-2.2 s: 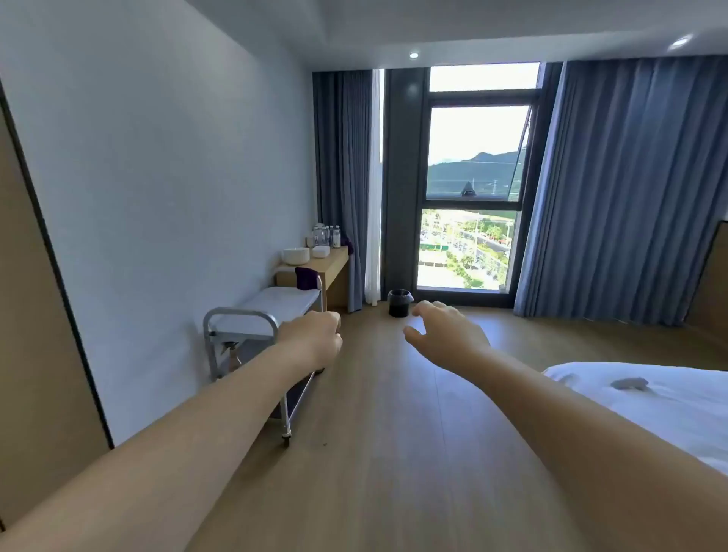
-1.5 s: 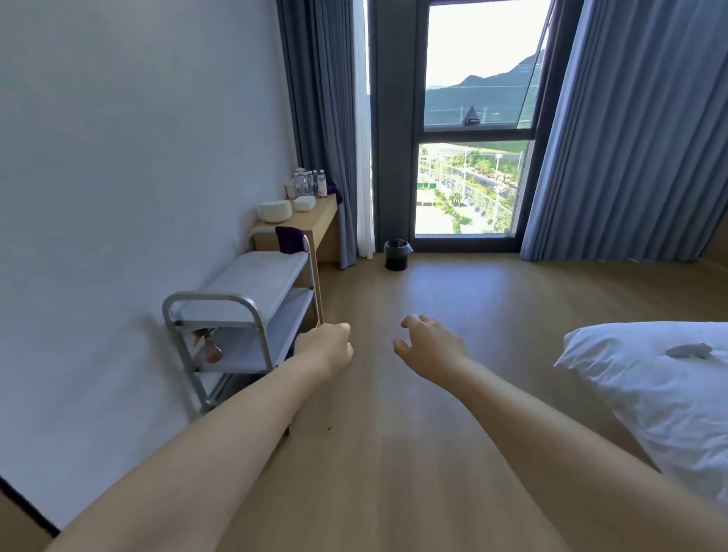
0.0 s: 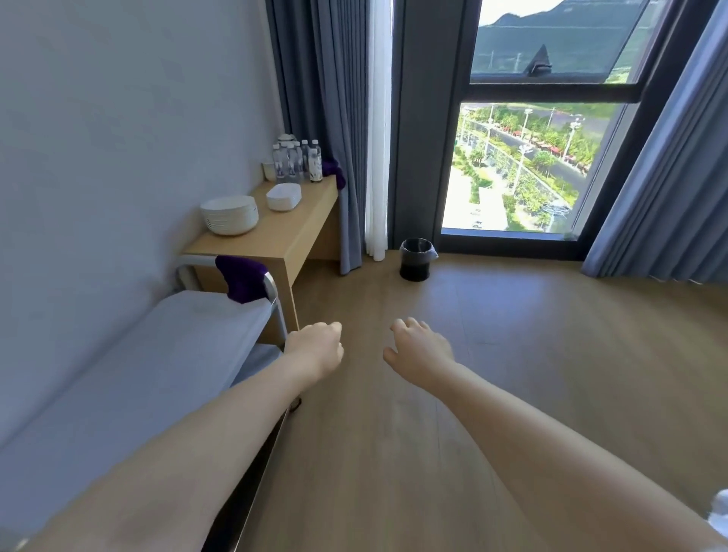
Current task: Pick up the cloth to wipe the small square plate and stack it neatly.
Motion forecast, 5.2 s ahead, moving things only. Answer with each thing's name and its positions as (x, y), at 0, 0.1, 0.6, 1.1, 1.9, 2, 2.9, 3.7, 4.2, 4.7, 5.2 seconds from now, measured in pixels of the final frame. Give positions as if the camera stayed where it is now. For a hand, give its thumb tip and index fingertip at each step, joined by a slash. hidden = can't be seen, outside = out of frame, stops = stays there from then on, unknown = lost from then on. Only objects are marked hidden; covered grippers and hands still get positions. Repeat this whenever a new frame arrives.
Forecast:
purple cloth: (242, 278) (242, 278) (242, 278) (242, 278) (242, 278) (242, 278) (242, 278) (240, 277) (240, 253) (245, 204) (271, 173)
left hand: (337, 336)/(335, 335) (338, 319)/(337, 317) (345, 242)/(343, 242) (316, 217)/(317, 221) (287, 202)/(284, 203) (286, 200)/(283, 201) (254, 235)/(245, 235) (248, 264)/(248, 270) (238, 241)/(237, 241) (235, 193)/(224, 191) (261, 164)/(263, 159)
right hand: (391, 341)/(395, 329) (386, 321)/(391, 311) (377, 241)/(381, 241) (341, 210)/(343, 208) (300, 194)/(298, 192) (297, 192)/(294, 192) (261, 222)/(249, 222) (244, 269)/(243, 271) (234, 238)/(236, 241) (234, 180)/(235, 182) (268, 158)/(268, 160)

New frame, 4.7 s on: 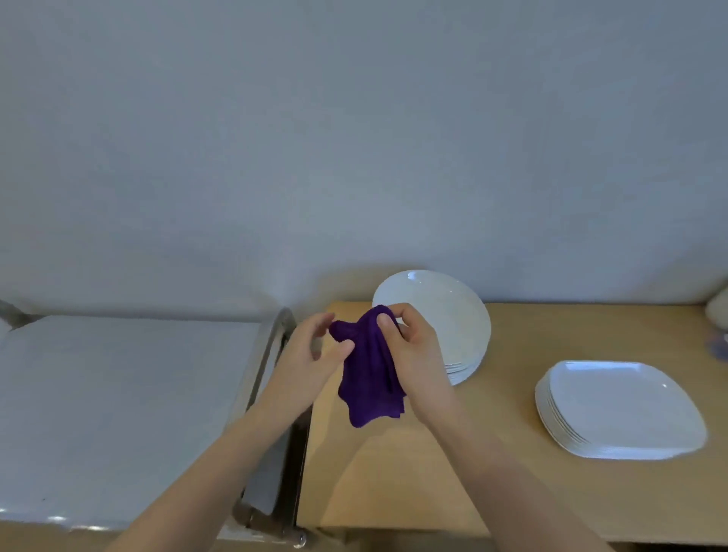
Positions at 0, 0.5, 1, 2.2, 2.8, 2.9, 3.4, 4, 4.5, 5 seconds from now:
purple cloth: (369, 366) (584, 368) outside (682, 376) (689, 361) (692, 370) (623, 379) (635, 379) (663, 360) (610, 364)
small white rectangular plate: (626, 404) (626, 404) (626, 404) (626, 404) (626, 404) (626, 404) (619, 376) (613, 376) (610, 380) (624, 382)
left hand: (347, 338)/(342, 313) (561, 329)/(582, 326) (580, 387)/(547, 375) (568, 374)/(561, 371) (562, 391)/(573, 397) (562, 392)/(574, 397) (550, 383)/(567, 379) (558, 377)/(556, 371) (555, 380)/(555, 361) (559, 384)/(563, 366)
right hand: (380, 314)/(373, 320) (600, 339)/(594, 341) outside (699, 375)/(687, 363) (696, 357)/(680, 352) (680, 356)/(669, 359) (569, 379)/(556, 348) (615, 436)/(602, 406) (627, 371)/(621, 338) (588, 390)/(562, 368)

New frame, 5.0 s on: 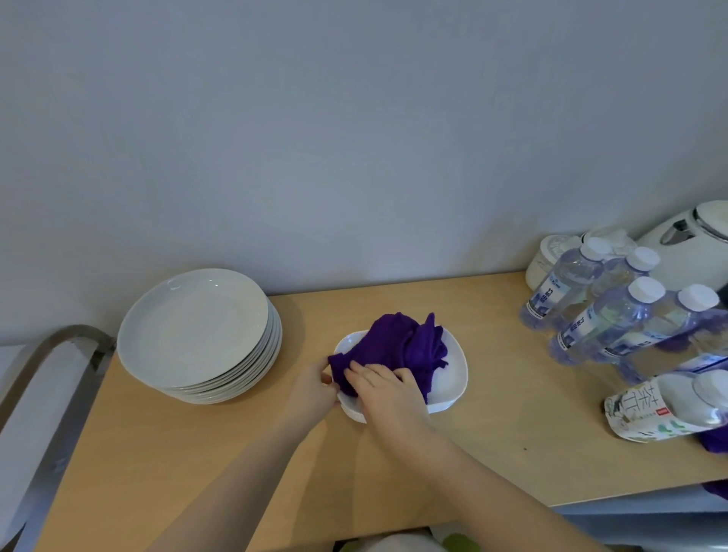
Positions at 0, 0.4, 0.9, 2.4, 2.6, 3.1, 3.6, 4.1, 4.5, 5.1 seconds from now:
purple cloth: (394, 353) (447, 353) (451, 339) (445, 348) (450, 345) (448, 347) (448, 348) (450, 355) stops
small white rectangular plate: (400, 371) (392, 369) (390, 369) (391, 370) (391, 369) (388, 366) (360, 353) (327, 318) (375, 321) (391, 402)
left hand: (337, 383)/(349, 361) (339, 384)/(342, 355) (336, 377)/(333, 365) (334, 383)/(339, 361) (339, 372)/(335, 363) (342, 362)/(337, 370) (297, 321)/(297, 326) (246, 301)/(250, 303) (304, 300)/(303, 302) (350, 443)/(370, 448)
right hand: (358, 387)/(344, 364) (442, 423)/(422, 396) (448, 354)/(436, 343) (411, 399)/(413, 374) (416, 393)/(422, 363) (403, 368)/(404, 339) (404, 361)/(400, 334) (372, 370)/(382, 324) (408, 354)/(392, 334) (436, 441)/(409, 418)

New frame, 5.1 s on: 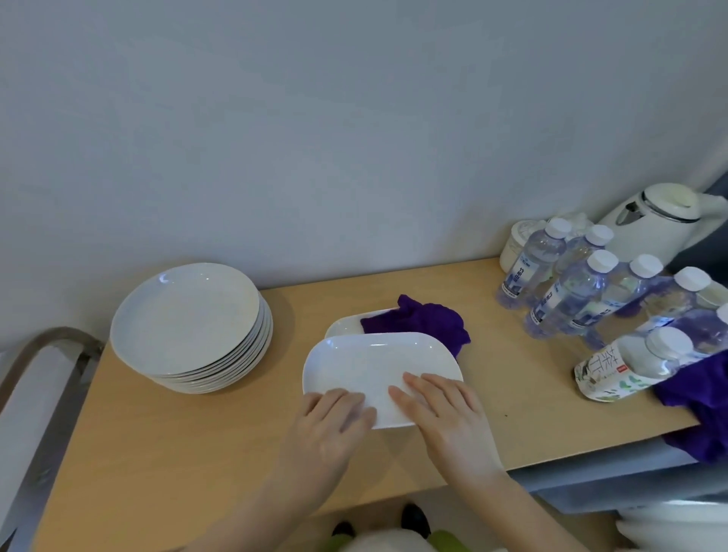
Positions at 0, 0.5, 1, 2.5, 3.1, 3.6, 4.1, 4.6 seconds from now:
purple cloth: (423, 322) (423, 322) (423, 322) (423, 322) (443, 326) (437, 353) (427, 354) (399, 372)
small white rectangular plate: (381, 376) (396, 303) (418, 275) (430, 285) stops
small white rectangular plate: (355, 324) (355, 324) (355, 324) (355, 324) (355, 324) (413, 339) (380, 343) (369, 350)
left hand: (345, 411)/(364, 416) (360, 351)/(384, 338) (404, 285)/(418, 279) (415, 291)/(410, 304) (373, 329)/(373, 312) (361, 354)/(349, 327) (321, 378)/(332, 391) (327, 384)/(336, 363)
right hand: (424, 406)/(399, 388) (433, 339)/(413, 323) (440, 289)/(426, 280) (465, 296)/(447, 286) (386, 344)/(386, 328) (390, 367)/(397, 339) (386, 370)/(384, 353) (366, 444)/(355, 420)

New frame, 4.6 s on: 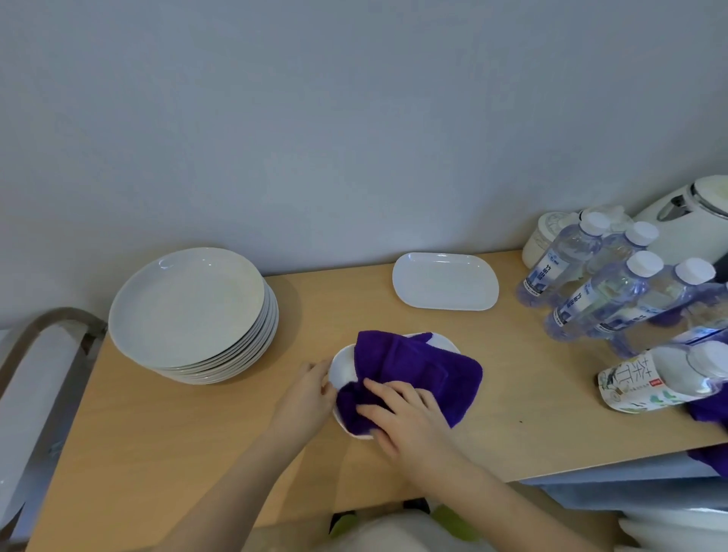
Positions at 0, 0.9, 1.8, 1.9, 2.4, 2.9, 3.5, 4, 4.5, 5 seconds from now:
purple cloth: (412, 378) (409, 364) (410, 376) (409, 375) (416, 368) (405, 402) stops
small white rectangular plate: (387, 382) (399, 383) (387, 380) (385, 380) (335, 363) (330, 299) (432, 281) (443, 283) stops
left hand: (334, 381)/(344, 359) (331, 382)/(342, 368) (324, 381)/(325, 385) (318, 384)/(321, 383) (264, 351)/(269, 350) (243, 298)/(256, 289) (419, 328)/(432, 292) (426, 329)/(441, 289) (430, 304)/(448, 276) (428, 305)/(442, 282)
right hand: (373, 447)/(361, 422) (360, 422)/(352, 391) (382, 435)/(380, 411) (380, 434)/(371, 409) (392, 387)/(379, 367) (385, 358)/(391, 314) (454, 342)/(442, 314) (463, 309)/(446, 290) (468, 304)/(457, 281) (455, 307)/(459, 284)

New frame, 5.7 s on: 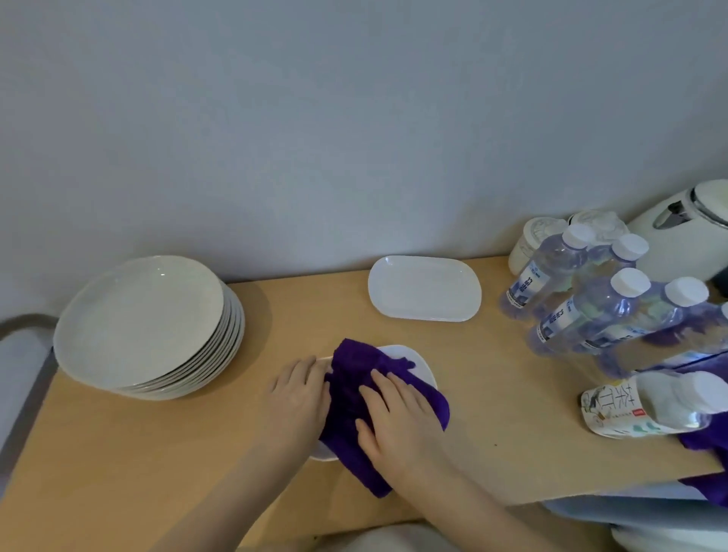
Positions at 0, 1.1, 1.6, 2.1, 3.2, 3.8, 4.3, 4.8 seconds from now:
purple cloth: (375, 404) (372, 404) (402, 376) (366, 379) (363, 409) (399, 395) (401, 386) (366, 419)
small white rectangular plate: (381, 393) (383, 387) (376, 394) (385, 379) (387, 386) (373, 389) (333, 367) (287, 313)
left hand: (322, 390)/(323, 369) (289, 408)/(304, 381) (290, 404)/(317, 382) (291, 399)/(311, 375) (288, 387)/(316, 366) (296, 384)/(305, 393) (245, 357)/(251, 371) (175, 301)/(194, 307)
right hand: (355, 432)/(361, 398) (308, 469)/(307, 422) (383, 436)/(380, 391) (307, 401)/(304, 362) (304, 447)/(294, 417) (360, 440)/(348, 411) (369, 418)/(363, 391) (336, 401)/(340, 369)

